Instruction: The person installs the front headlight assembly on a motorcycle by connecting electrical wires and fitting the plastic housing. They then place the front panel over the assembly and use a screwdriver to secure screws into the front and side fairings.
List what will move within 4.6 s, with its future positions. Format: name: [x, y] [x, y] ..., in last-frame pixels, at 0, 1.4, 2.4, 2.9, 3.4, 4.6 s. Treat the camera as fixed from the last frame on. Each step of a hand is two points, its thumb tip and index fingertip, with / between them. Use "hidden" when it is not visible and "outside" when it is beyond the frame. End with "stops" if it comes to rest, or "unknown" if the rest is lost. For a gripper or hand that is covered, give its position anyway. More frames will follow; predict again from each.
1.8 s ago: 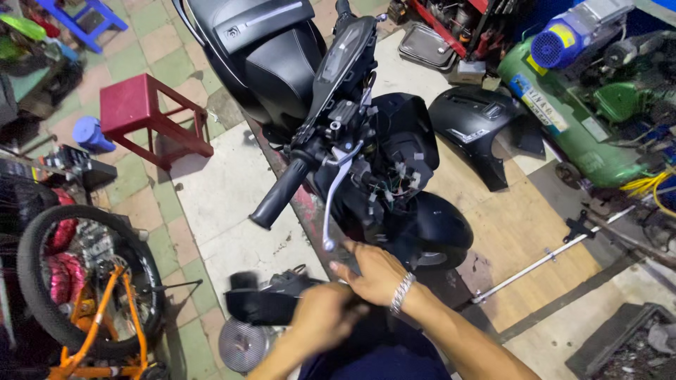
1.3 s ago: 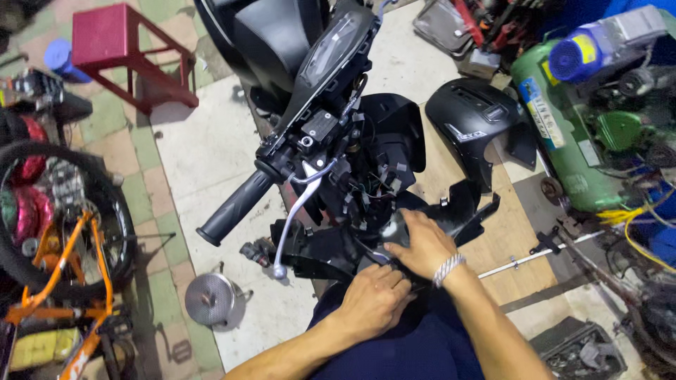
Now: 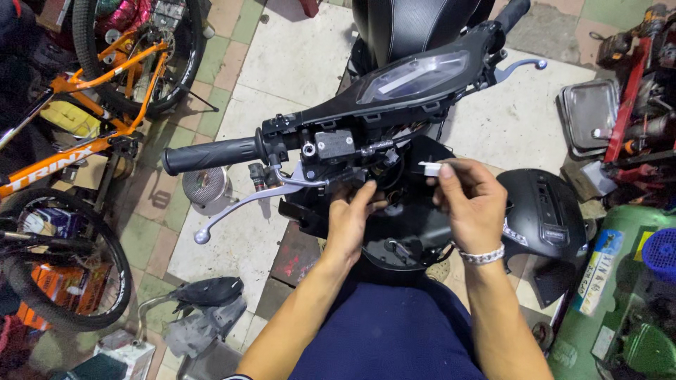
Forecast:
black headlight housing: [396, 227] [396, 227] [396, 227] [396, 227] [396, 227] [396, 243]
white wire connector: [431, 169] [397, 158] [395, 151] [397, 153] [397, 153] [388, 149]
left hand: [374, 184]/[377, 185] [392, 158]/[393, 157] [390, 161]/[387, 156] [392, 155]/[385, 153] [394, 155]/[389, 154] [389, 299]/[395, 287]
right hand: [442, 169]/[440, 165] [410, 161]/[415, 168] [411, 155]/[415, 159] [408, 160]/[410, 155] [406, 162]/[409, 157] [425, 281]/[423, 257]

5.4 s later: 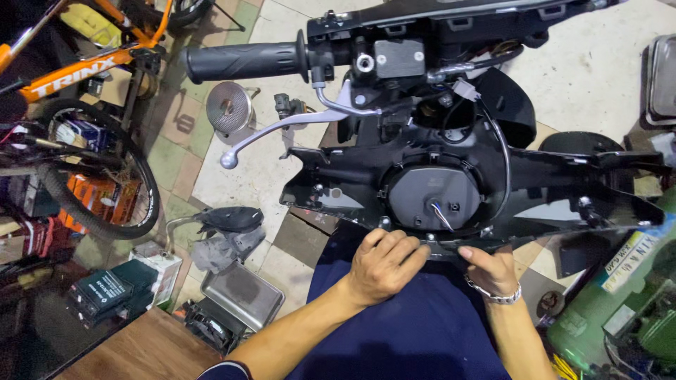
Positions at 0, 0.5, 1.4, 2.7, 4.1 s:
black headlight housing: [438, 195] [440, 194] [447, 200] [384, 210] [404, 177]
left hand: [420, 254]/[425, 246] [421, 254]/[424, 246] [440, 256]/[451, 247] [242, 58]/[272, 34] [276, 35]/[310, 42]
right hand: [464, 252]/[472, 216] [465, 255]/[476, 217] [503, 239]/[487, 223] [456, 260]/[441, 238] [524, 201]/[483, 189]

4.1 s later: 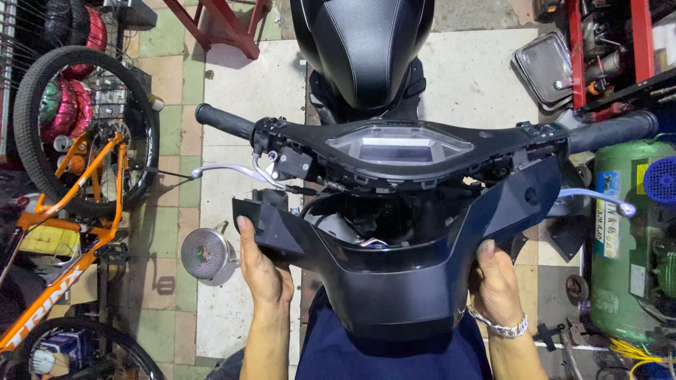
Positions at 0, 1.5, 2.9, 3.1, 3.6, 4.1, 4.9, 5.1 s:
black headlight housing: [393, 277] [411, 284] [389, 253] [397, 250] [407, 242] [417, 241] [386, 223] [377, 228]
scooter handlebar with display: [398, 148] [398, 148] [393, 141] [396, 141] [401, 137] [400, 135] [411, 125] [403, 131]
left hand: [239, 222]/[266, 208] [242, 213]/[274, 190] [244, 197]/[269, 171] [243, 202]/[266, 173] [249, 190]/[271, 165] [251, 207]/[271, 179] [499, 181]/[504, 95] [480, 188]/[507, 106]
right hand: [490, 243]/[455, 244] [545, 236]/[512, 219] [519, 199]/[493, 174] [522, 198]/[497, 172] [549, 190]/[516, 162] [564, 145]/[523, 128] [524, 154]/[495, 136] [518, 161]/[486, 151]

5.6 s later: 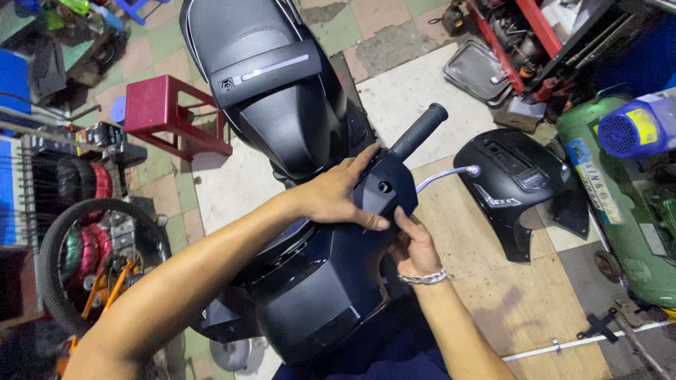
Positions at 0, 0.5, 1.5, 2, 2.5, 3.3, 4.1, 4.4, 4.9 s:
black headlight housing: [308, 301] [311, 302] [306, 311] [303, 302] [306, 304] [286, 285] [326, 265] [324, 268] [314, 264]
scooter handlebar with display: [280, 241] [280, 235] [277, 225] stops
left hand: [383, 231]/[373, 142] [376, 186]/[370, 167] [377, 164]/[366, 165] [382, 167]/[368, 161] [382, 167]/[367, 159] [154, 311]/[146, 309] [229, 274]/[242, 255] [227, 277]/[242, 256] [217, 267]/[227, 253]
right hand: [401, 210]/[385, 205] [413, 203]/[402, 188] [402, 199]/[385, 195] [401, 206]/[382, 200] [406, 201]/[383, 196] [304, 231]/[303, 168] [239, 283]/[233, 220] [228, 277]/[221, 218] [221, 275]/[218, 222]

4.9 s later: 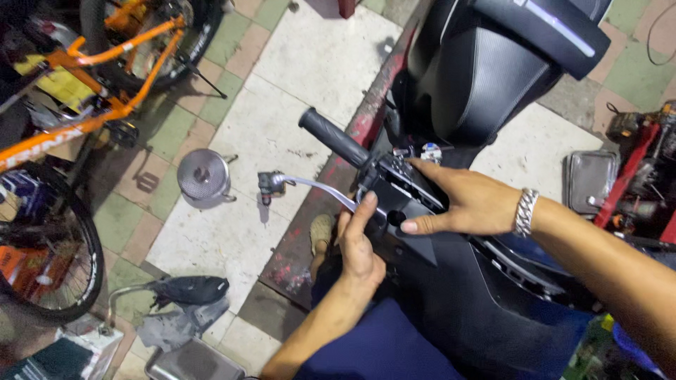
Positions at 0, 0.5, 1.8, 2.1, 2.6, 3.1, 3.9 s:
black headlight housing: [507, 322] [507, 334] [500, 336] [500, 345] [515, 353] [523, 363] outside
scooter handlebar with display: [533, 256] [526, 253] [527, 267] [523, 269] [524, 271] [519, 274] [515, 305]
left hand: [370, 199]/[376, 186] [412, 276]/[428, 199] [363, 236]/[386, 168] [381, 237]/[401, 174] [384, 251]/[396, 198] [375, 236]/[390, 223] [379, 281]/[387, 266]
right hand: [400, 234]/[403, 156] outside/[391, 365] [381, 341]/[395, 288] [421, 285]/[406, 242] [409, 275]/[412, 252] [413, 302]/[424, 276] [396, 322]/[425, 330]

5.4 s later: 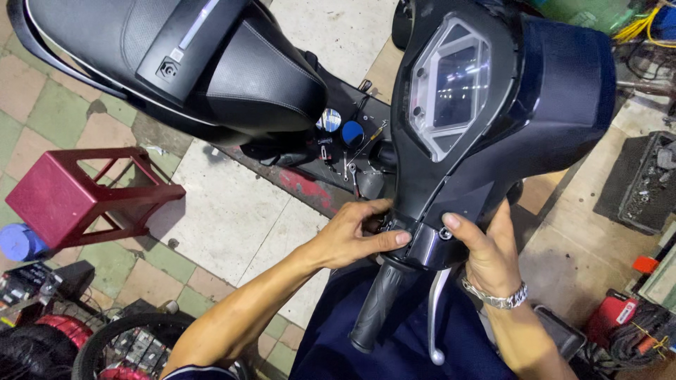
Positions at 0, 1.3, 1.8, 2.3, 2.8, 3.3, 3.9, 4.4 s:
black headlight housing: [555, 106] [561, 103] [553, 90] [552, 92] [552, 92] [552, 92] [556, 138] [556, 146]
scooter handlebar with display: [449, 87] [453, 88] [463, 84] [464, 119] stops
yellow and blue screwdriver: [376, 133] [376, 133] [376, 133] [376, 133] [378, 126] [380, 108] outside outside
left hand: [402, 239]/[403, 215] [408, 240]/[409, 224] [449, 83]/[432, 37] [342, 171]/[338, 171] [382, 135]/[380, 143] [389, 127]/[385, 115] [351, 72]/[323, 16] [431, 73]/[440, 0]
right hand: [450, 218]/[470, 176] [460, 208]/[475, 166] [494, 112]/[592, 24] [389, 264]/[396, 218] unknown

